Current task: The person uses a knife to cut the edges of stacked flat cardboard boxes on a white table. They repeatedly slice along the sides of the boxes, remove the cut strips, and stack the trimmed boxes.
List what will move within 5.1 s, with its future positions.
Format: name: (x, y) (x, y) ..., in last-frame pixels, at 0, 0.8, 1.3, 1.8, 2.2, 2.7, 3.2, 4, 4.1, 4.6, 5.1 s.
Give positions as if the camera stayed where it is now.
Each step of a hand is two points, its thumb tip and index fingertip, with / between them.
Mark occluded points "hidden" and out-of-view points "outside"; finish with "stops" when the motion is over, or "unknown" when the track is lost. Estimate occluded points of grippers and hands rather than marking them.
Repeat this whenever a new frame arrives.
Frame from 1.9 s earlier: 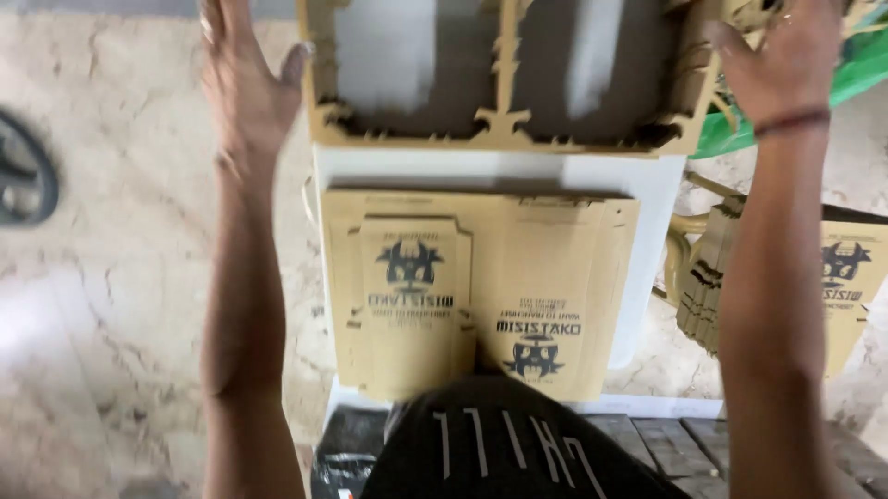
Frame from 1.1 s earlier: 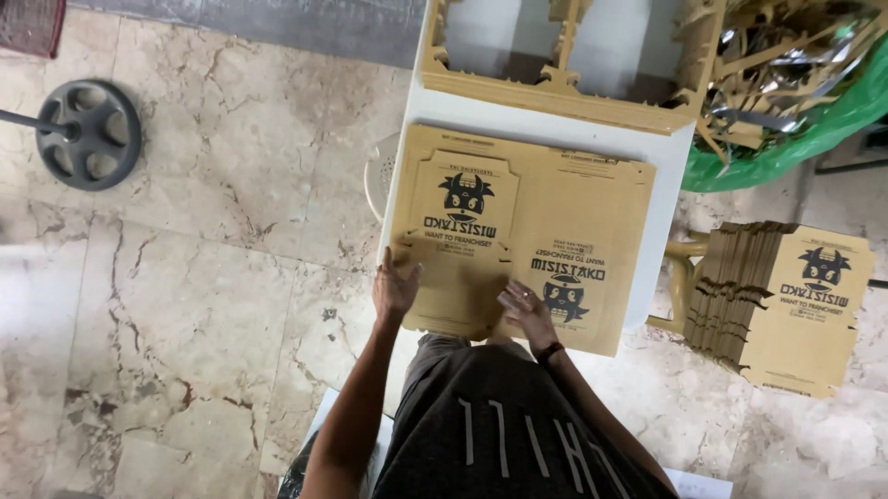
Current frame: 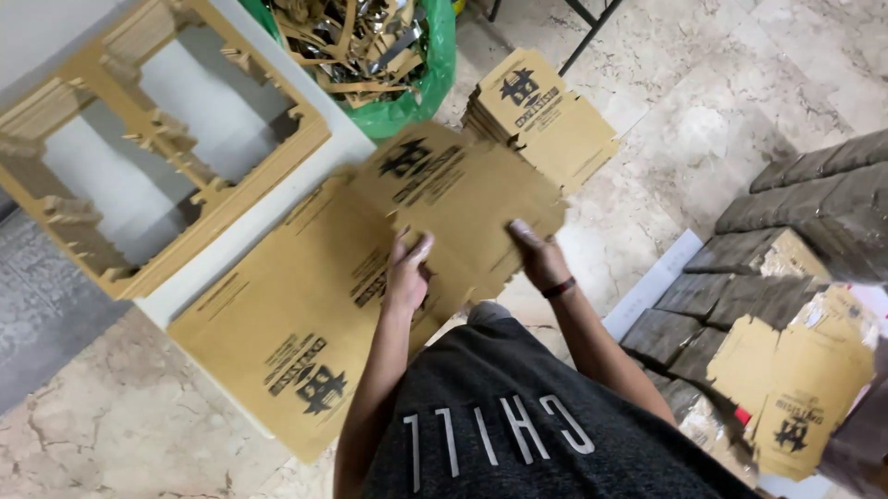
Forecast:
bunch of trimmed printed box blanks: (458, 211) (556, 109) (554, 110) (540, 114) stops
bunch of large cardboard sheets with two logos: (316, 316) (316, 316) (316, 316) (316, 316) (319, 299) (318, 300) (312, 312) (337, 307) (322, 314) (326, 316) (323, 309)
left hand: (428, 237)/(413, 231) (391, 308)/(388, 307) (389, 340)/(386, 348) (343, 412)/(312, 429) (286, 408)/(263, 429) (289, 420)/(255, 422) (287, 443)/(255, 434) (275, 355)/(254, 342) (292, 287)/(272, 269) (298, 233)/(298, 221) (286, 222)/(284, 215)
right hand: (512, 225)/(515, 217) (600, 137)/(608, 142) (594, 134)/(596, 141) (586, 157)/(600, 184) (449, 269)/(448, 243) (410, 339)/(404, 292) (419, 335)/(409, 307) (461, 298)/(468, 276) (452, 306)/(460, 282) (461, 308)/(460, 298) (459, 298)/(457, 288)

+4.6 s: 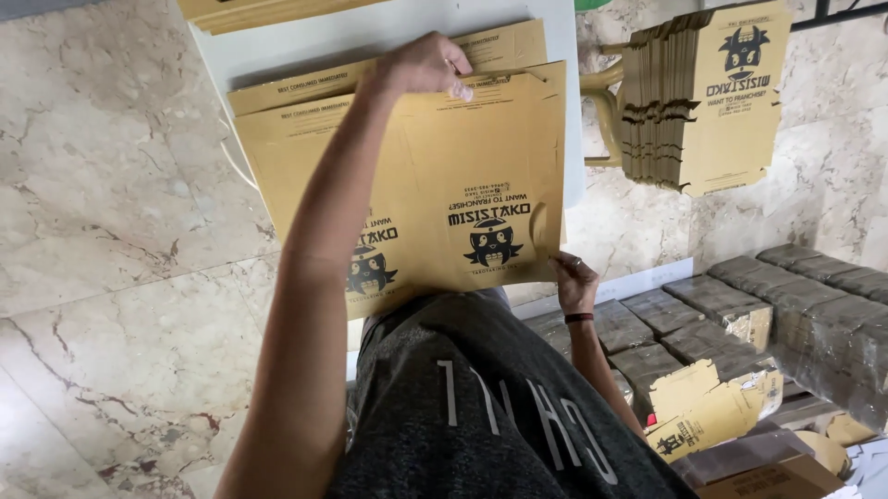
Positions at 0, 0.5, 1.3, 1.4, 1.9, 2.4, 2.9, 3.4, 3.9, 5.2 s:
bunch of large cardboard sheets with two logos: (413, 191) (414, 182) (409, 193) (409, 193) (408, 185) (406, 178) (406, 172) (408, 157) (409, 163) (417, 163)
left hand: (468, 97)/(467, 78) (467, 76)/(470, 66) (463, 88)/(470, 82) (462, 90)/(468, 84) (468, 80)/(478, 49) (466, 70)/(472, 53) (433, 74)/(443, 48) (421, 47)/(435, 28) (262, 113)/(244, 78) (270, 111)/(261, 92)
right hand: (550, 261)/(554, 251) (548, 248)/(553, 237) (546, 247)/(551, 236) (546, 248)/(550, 236) (545, 246)/(551, 235) (542, 248)/(546, 249) (548, 237)/(549, 241) (556, 220)/(562, 218) (551, 223)/(561, 219) (557, 223)/(564, 226)

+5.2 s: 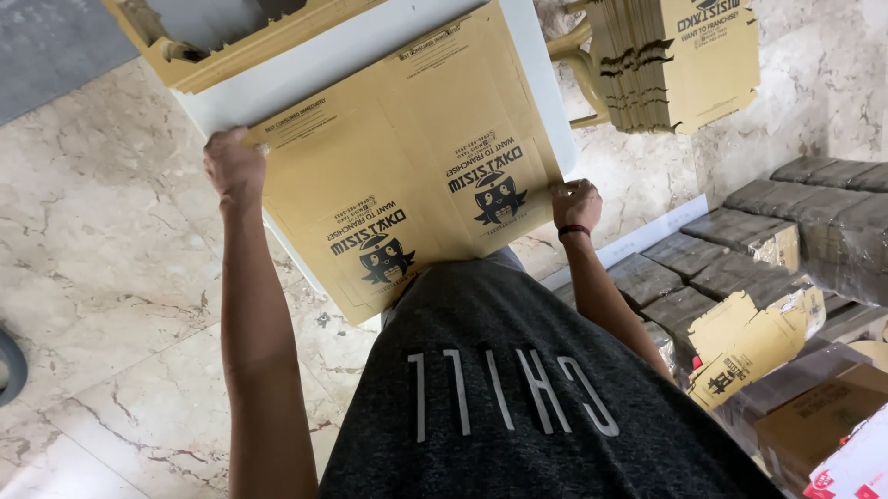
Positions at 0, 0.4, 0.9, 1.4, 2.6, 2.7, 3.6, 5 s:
bunch of large cardboard sheets with two logos: (409, 164) (408, 162) (406, 164) (402, 170) (402, 170) (403, 170) (401, 166) (400, 182)
left hand: (261, 148)/(249, 132) (259, 146)/(246, 130) (261, 146)/(247, 133) (261, 146)/(248, 132) (259, 144)/(246, 130) (258, 144)/(246, 130) (255, 143)/(248, 127) (262, 175)/(210, 148)
right hand: (556, 189)/(564, 190) (555, 189)/(561, 190) (553, 186)/(562, 184) (557, 185)/(561, 182) (543, 183)/(550, 184) (542, 185)/(553, 193) (538, 185)/(554, 184) (540, 208)/(542, 205)

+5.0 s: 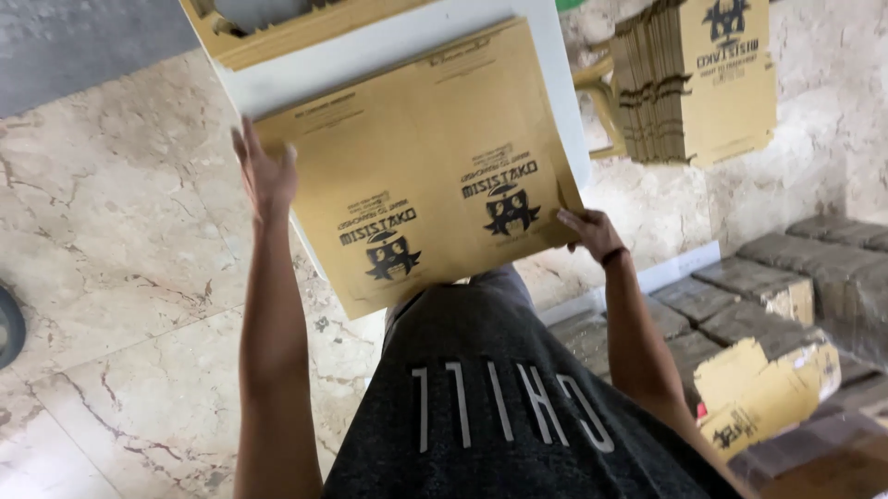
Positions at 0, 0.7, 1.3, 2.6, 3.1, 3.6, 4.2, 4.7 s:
bunch of large cardboard sheets with two logos: (419, 169) (437, 178) (443, 168) (443, 171) (430, 176) (433, 172) (440, 158) (430, 170)
left hand: (288, 145)/(244, 112) (388, 288)/(342, 275) (535, 226)/(554, 170) (560, 199)/(543, 133) (543, 144)/(498, 86) (528, 158)/(509, 98) (520, 154)/(514, 95) (538, 140)/(550, 105)
right hand: (554, 212)/(556, 211) (564, 234)/(563, 237) (549, 235)/(551, 243) (553, 186)/(577, 196) (549, 158)/(543, 177) (557, 142)/(552, 162) (568, 127)/(572, 151) (541, 128)/(551, 148)

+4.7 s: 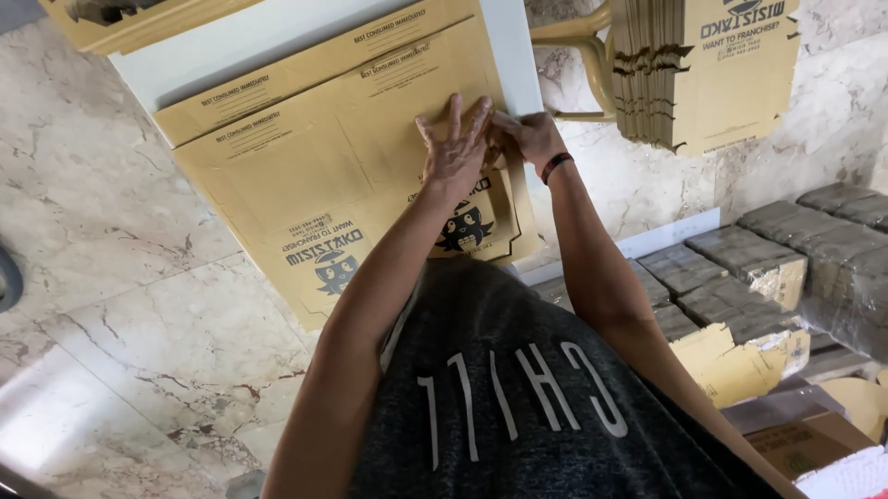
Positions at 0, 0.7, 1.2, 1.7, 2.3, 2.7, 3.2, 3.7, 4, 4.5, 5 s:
bunch of large cardboard sheets with two logos: (364, 169) (354, 159) (362, 158) (370, 155) (362, 157) (361, 153) (360, 163) (353, 180) (363, 190) (368, 182) (378, 183)
left hand: (487, 136)/(494, 102) (458, 87)/(471, 45) (452, 55)/(458, 40) (455, 66)/(466, 34) (472, 80)/(453, 50) (460, 49)/(462, 50) (393, 104)/(410, 65) (403, 152)/(427, 90) (402, 149)/(429, 95) (363, 91)/(384, 80) (358, 115)/(346, 70)
right hand: (494, 118)/(507, 140) (474, 52)/(478, 83) (477, 45)/(471, 64) (470, 51)/(465, 75) (459, 43)/(464, 69) (459, 48)/(471, 90) (459, 16)/(456, 46) (406, 65)/(408, 84) (416, 50)/(421, 73) (543, 84)/(551, 68) (577, 230)/(573, 219)

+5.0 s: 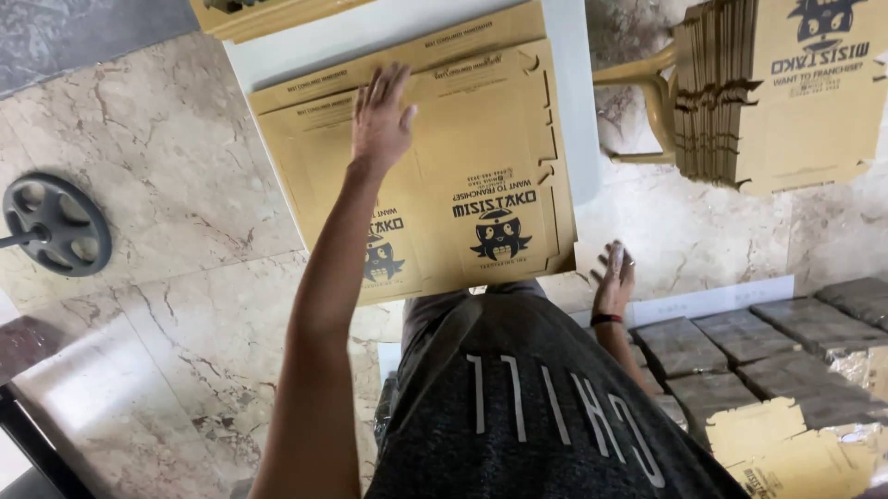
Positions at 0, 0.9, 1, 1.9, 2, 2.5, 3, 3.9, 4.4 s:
bunch of large cardboard sheets with two logos: (422, 173) (419, 185) (418, 182) (402, 177) (397, 185) (408, 167) (405, 171) (379, 178) (385, 173)
left hand: (413, 111)/(409, 67) (395, 260)/(408, 205) (405, 266)/(405, 203) (362, 250)/(401, 212) (364, 248)/(384, 205) (318, 244)/(334, 253) (312, 226)/(330, 235) (283, 216)/(314, 232) (300, 217)/(317, 234)
right hand: (616, 247)/(613, 240) (411, 282)/(421, 296) (409, 283)/(418, 294) (341, 304)/(338, 299) (331, 307)/(333, 299) (333, 321)/(356, 324) (346, 240)/(361, 247) (305, 211)/(335, 228) (298, 215)/(339, 218)

